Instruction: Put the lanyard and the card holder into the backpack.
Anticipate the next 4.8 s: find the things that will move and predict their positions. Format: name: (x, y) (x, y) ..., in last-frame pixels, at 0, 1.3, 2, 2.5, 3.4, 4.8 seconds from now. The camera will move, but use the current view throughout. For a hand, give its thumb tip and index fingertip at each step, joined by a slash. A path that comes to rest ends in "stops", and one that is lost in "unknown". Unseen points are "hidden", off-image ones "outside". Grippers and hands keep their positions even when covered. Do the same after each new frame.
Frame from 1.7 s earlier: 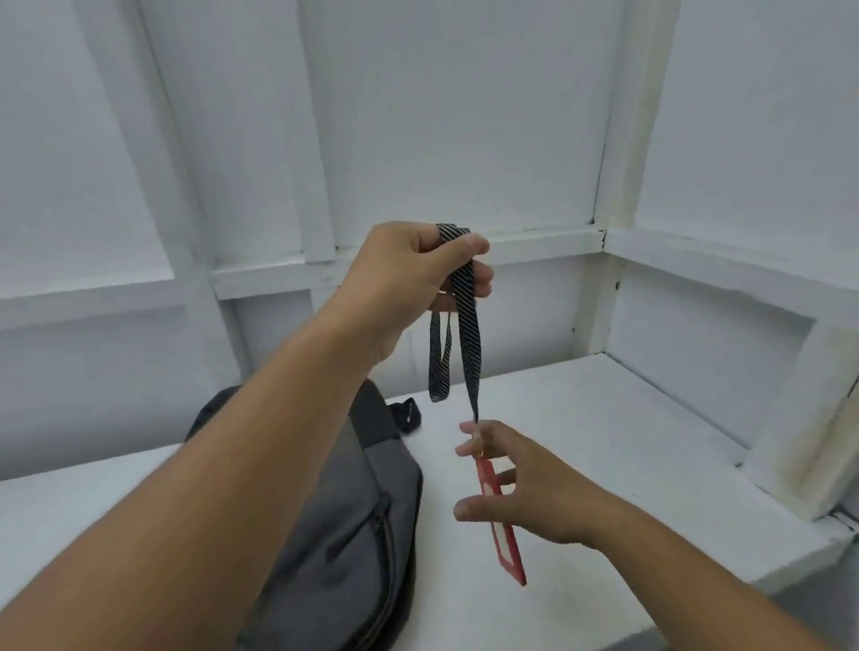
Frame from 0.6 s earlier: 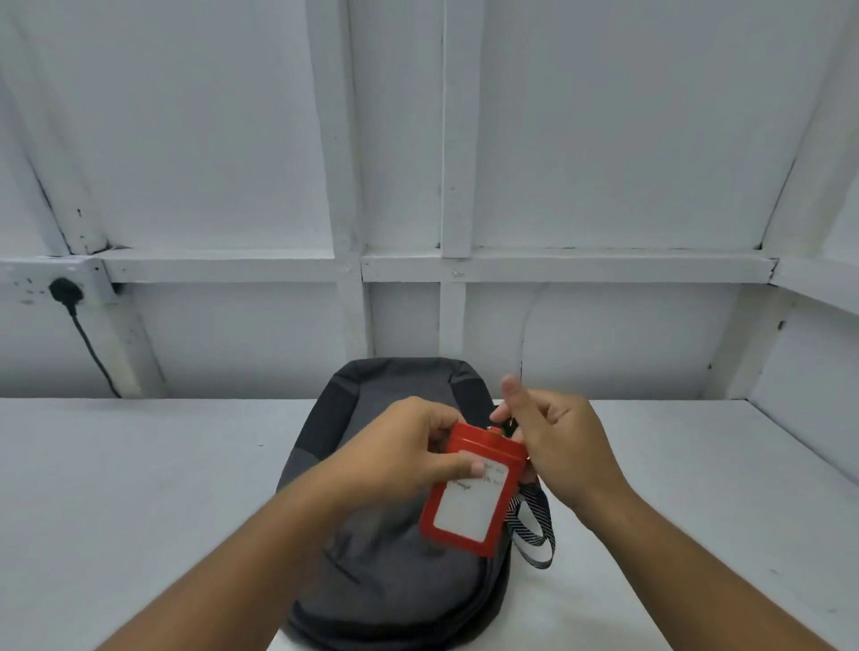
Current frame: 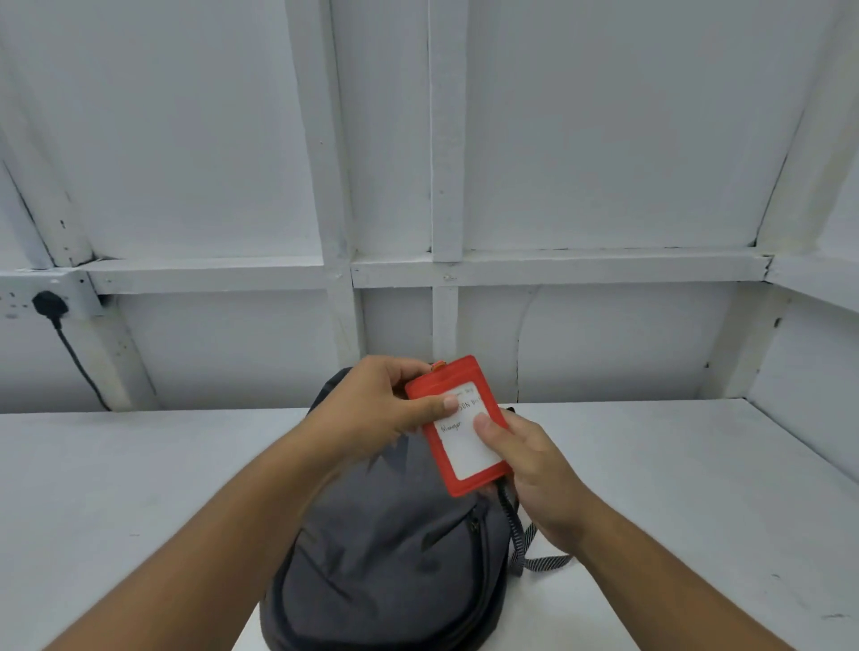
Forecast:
red card holder with striped lanyard: (460, 425) (427, 379) (418, 403) (387, 343) (405, 418) (403, 439)
left hand: (461, 396)/(456, 382) (415, 387)/(413, 374) (391, 411)/(400, 401) (371, 352)/(371, 345) (387, 423)/(392, 420) (361, 462)/(379, 428)
right hand: (477, 411)/(449, 411) (456, 360)/(425, 400) (406, 391)/(401, 415) (404, 410)/(387, 452) (399, 292)/(374, 336) (404, 441)/(380, 438)

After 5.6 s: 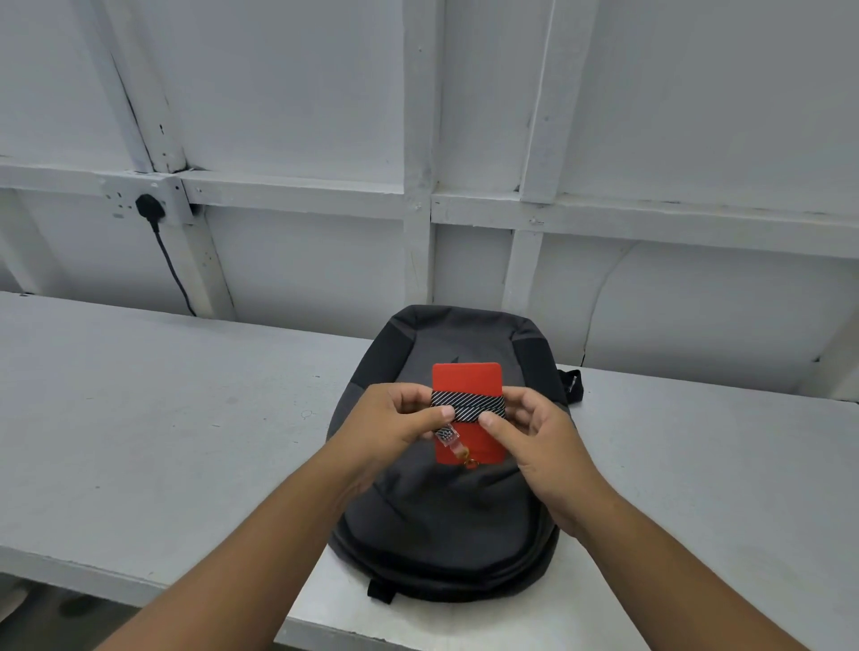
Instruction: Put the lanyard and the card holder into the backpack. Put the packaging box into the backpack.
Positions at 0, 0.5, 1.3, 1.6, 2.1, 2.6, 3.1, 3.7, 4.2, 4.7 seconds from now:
red card holder with striped lanyard: (468, 412) (439, 415) (470, 417) hidden hidden hidden hidden hidden hidden hidden
dark gray backpack: (454, 463) (450, 471) (436, 428) (437, 428) (447, 446) (446, 453) (459, 440) (459, 440) (459, 440) hidden
left hand: (451, 405)/(451, 404) (418, 414)/(424, 404) (468, 442)/(459, 406) (479, 428)/(477, 410) (384, 370)/(395, 356) (401, 520)/(409, 477) (473, 450)/(468, 399) (695, 434)/(700, 394) outside unknown
right hand: (483, 411)/(487, 389) (466, 532)/(455, 510) (495, 296)/(481, 315) (494, 311)/(480, 324) (495, 412)/(479, 408) (472, 577)/(458, 551) (504, 455)/(493, 415) (713, 454)/(745, 401) outside unknown

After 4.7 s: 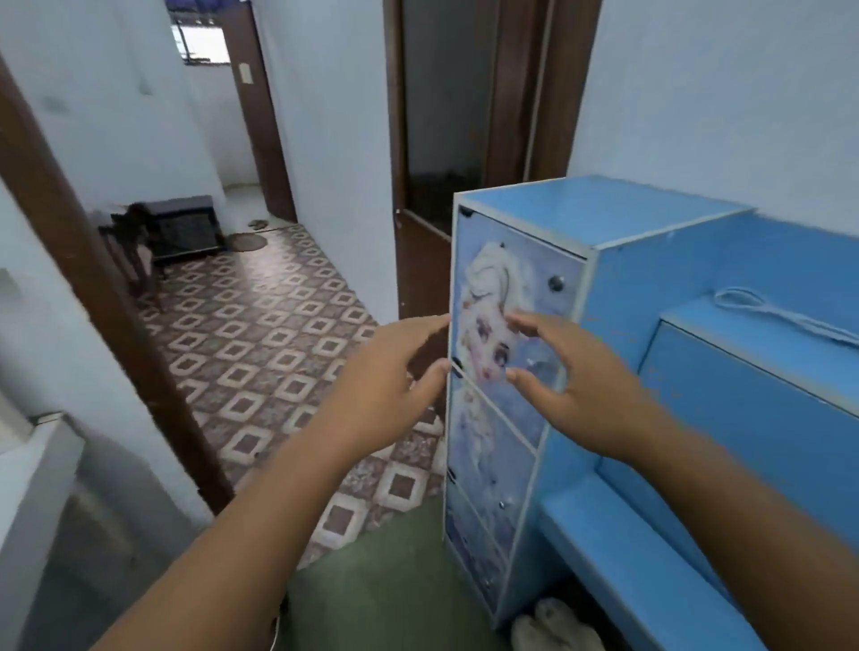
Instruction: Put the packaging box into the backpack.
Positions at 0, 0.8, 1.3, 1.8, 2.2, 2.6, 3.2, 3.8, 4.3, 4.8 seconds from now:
white charging cable: (792, 317) (792, 317) (792, 317) (785, 324) (782, 326) (780, 330) outside hidden hidden hidden
left hand: (441, 363)/(446, 318) outside outside outside outside outside outside unknown
right hand: (504, 370)/(507, 320) outside outside outside outside outside outside unknown

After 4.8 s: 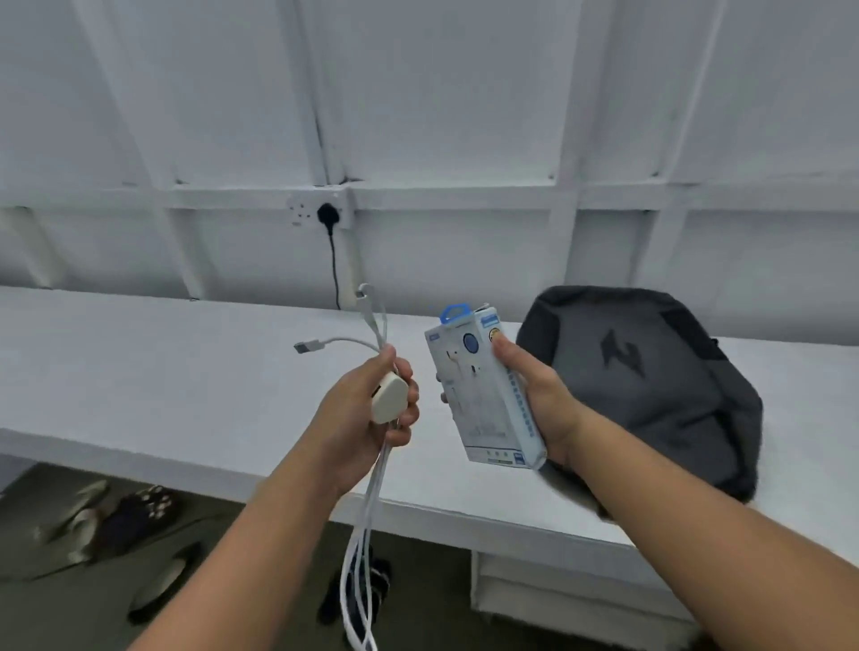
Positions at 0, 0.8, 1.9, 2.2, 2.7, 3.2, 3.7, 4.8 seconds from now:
dark gray backpack: (642, 396) (642, 396) (642, 396) (642, 396) (642, 396) (642, 396) (642, 396) (637, 376)
white and blue packaging box: (485, 389) (732, 348) (605, 361) (590, 369) (584, 371) (590, 374) (596, 364) (587, 377)
white charging cable: (373, 483) (710, 356) (486, 446) (452, 419) (555, 373) stops
white three-pin charger: (389, 399) (671, 321) hidden hidden hidden hidden (576, 366) (576, 366)
left hand: (397, 352)/(410, 381) (631, 305)/(639, 329) (477, 382)/(460, 394) (465, 400)/(445, 403) (490, 361)/(464, 361) (544, 359)/(546, 375) (543, 342)/(553, 354) (576, 424)/(581, 397)
right hand: (487, 336)/(445, 359) (733, 310)/(676, 330) (571, 370)/(569, 340) (557, 384)/(553, 342) (556, 399)/(555, 349) (613, 428)/(613, 379) (656, 437)/(644, 428) (671, 233)/(671, 247)

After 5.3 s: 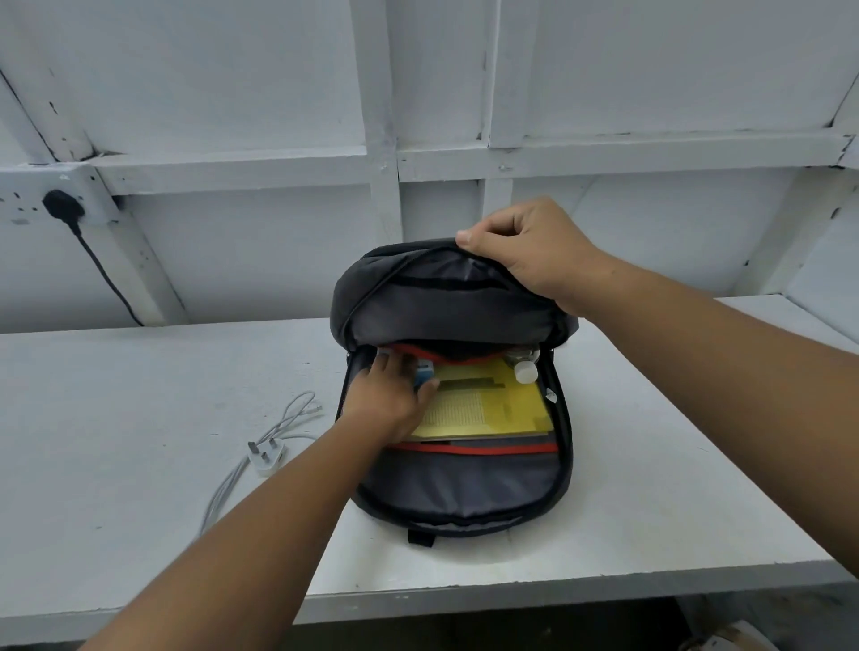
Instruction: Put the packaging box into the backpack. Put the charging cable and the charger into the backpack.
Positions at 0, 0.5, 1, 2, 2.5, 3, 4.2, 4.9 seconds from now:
white charging cable: (234, 477) (234, 477) (234, 477) (90, 517) (68, 493) (44, 498) outside outside
left hand: (434, 379)/(412, 362) (371, 377)/(374, 400) (420, 471)/(415, 427) (246, 437)/(243, 447) (226, 398)/(224, 407) (246, 377)/(246, 390) (172, 363)/(171, 389) (144, 261)/(187, 256)
right hand: (458, 231)/(457, 252) (457, 279)/(455, 300) (442, 519)/(429, 494) (327, 459)/(328, 475) (305, 450)/(311, 462) (275, 386)/(266, 362) (237, 332)/(241, 351) (221, 408)/(205, 421)

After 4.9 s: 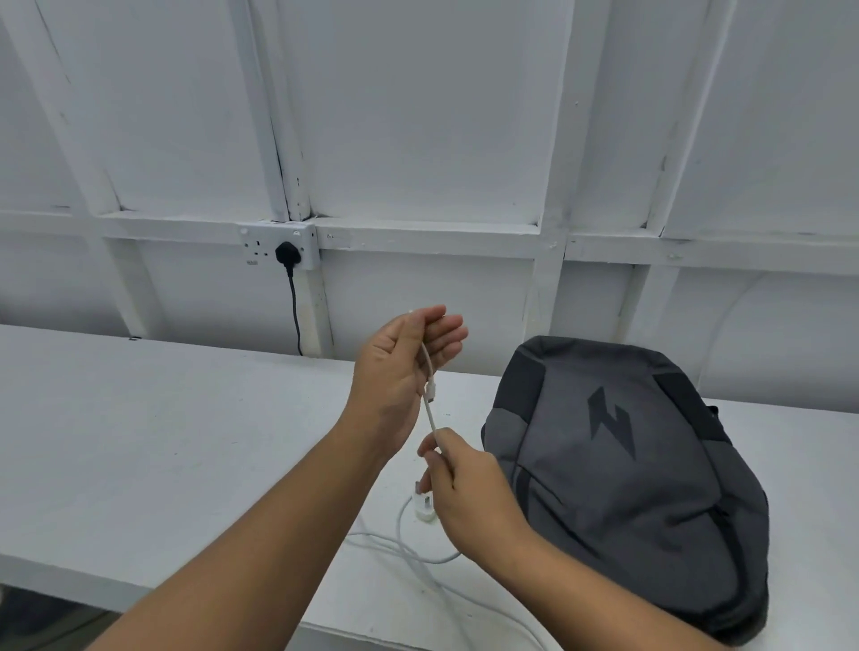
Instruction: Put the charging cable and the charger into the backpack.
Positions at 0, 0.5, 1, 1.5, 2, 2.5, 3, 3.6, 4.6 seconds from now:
white charging cable: (431, 419) (444, 520) (421, 379) (413, 422) (419, 378) (394, 407) (404, 399) (427, 370) (385, 340)
left hand: (417, 316)/(447, 316) (437, 426)/(424, 461) (396, 310)/(430, 318) (419, 380)/(433, 406) (393, 340)/(414, 363) (403, 357)/(422, 377) (398, 370)/(421, 411) (431, 373)/(436, 402) (393, 305)/(411, 300)
right hand: (434, 450)/(419, 460) (494, 460)/(474, 459) (425, 433)/(422, 443) (409, 433)/(423, 440) (427, 396)/(434, 425) (406, 436)/(410, 462) (435, 392)/(440, 409) (422, 417)/(424, 441) (393, 464)/(387, 469)

